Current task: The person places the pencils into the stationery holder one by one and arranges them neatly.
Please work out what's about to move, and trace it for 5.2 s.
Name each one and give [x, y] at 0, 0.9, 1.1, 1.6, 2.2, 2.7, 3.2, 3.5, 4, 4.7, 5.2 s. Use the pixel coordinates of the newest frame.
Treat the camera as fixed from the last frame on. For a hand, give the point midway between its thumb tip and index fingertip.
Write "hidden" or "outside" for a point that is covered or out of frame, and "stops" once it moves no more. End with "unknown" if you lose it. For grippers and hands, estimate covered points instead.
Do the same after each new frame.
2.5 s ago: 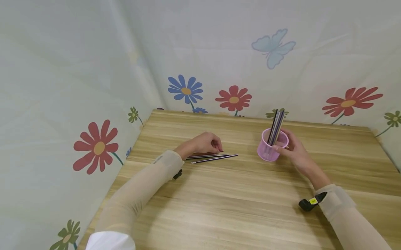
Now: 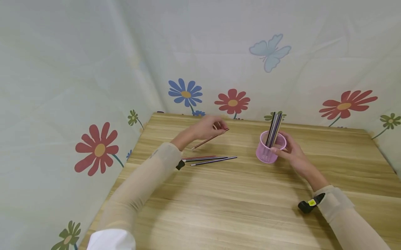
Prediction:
red and black striped pencil: [211, 139] [247, 123] [255, 116] [262, 109] [268, 122] [269, 129] stops
left hand: [222, 131] [251, 110] [256, 102] [259, 92] [263, 104] [266, 112] [266, 113] [266, 116] [261, 120] [243, 121] [223, 130]

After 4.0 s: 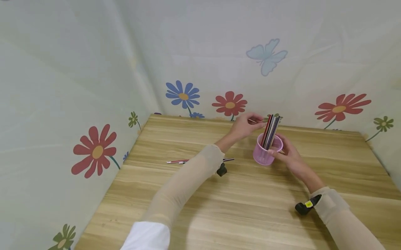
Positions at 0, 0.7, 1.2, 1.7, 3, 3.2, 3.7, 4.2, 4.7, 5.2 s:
red pencil: [188, 160] [188, 160] [188, 160] [188, 160] [188, 160] [192, 161] [192, 161] [193, 160] [201, 147] [218, 135]
left hand: [258, 122] [240, 123] [220, 132] [205, 151] [207, 156] [207, 156] [207, 158] [208, 156] [216, 139] [230, 124]

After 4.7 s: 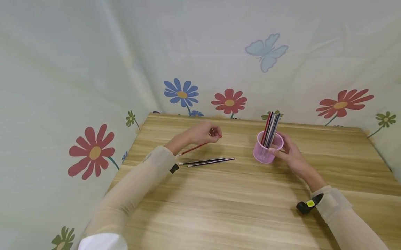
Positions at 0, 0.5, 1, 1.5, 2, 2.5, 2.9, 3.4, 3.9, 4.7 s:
red pencil: [200, 146] [217, 133] [238, 127] [257, 118] [269, 117] [269, 125] [270, 130] stops
left hand: [215, 138] [230, 122] [245, 112] [260, 100] [266, 97] [267, 106] [268, 112] [267, 116] [258, 119] [225, 145]

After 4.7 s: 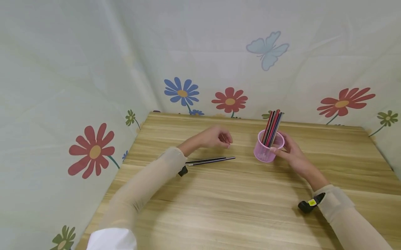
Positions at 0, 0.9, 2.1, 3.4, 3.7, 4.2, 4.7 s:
black and yellow striped pencil: [203, 160] [203, 160] [204, 161] [209, 145] [213, 137] [224, 127] [245, 117]
left hand: [225, 144] [216, 157] [216, 157] [220, 139] [221, 130] [228, 118] [244, 105]

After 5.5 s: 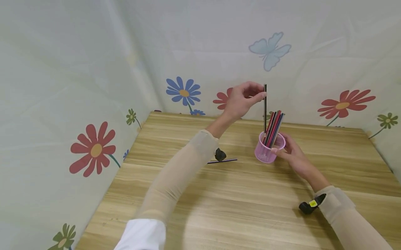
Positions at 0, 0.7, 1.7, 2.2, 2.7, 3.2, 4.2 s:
black and yellow striped pencil: [265, 110] [266, 121] [267, 129] stops
left hand: [259, 94] [263, 105] [263, 115] [257, 119] [245, 127] [233, 148] [228, 159]

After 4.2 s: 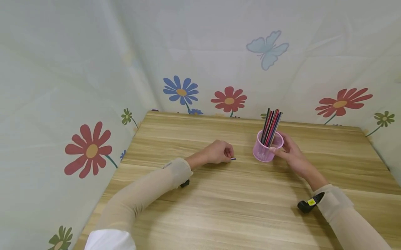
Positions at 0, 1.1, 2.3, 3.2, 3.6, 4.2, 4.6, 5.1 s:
dark blue striped pencil: [212, 162] [216, 156] [241, 129] [274, 109] [280, 112] [281, 127] [278, 132] [277, 133]
left hand: [226, 158] [229, 149] [247, 117] [276, 92] [279, 93] [281, 111] [278, 117] [277, 120]

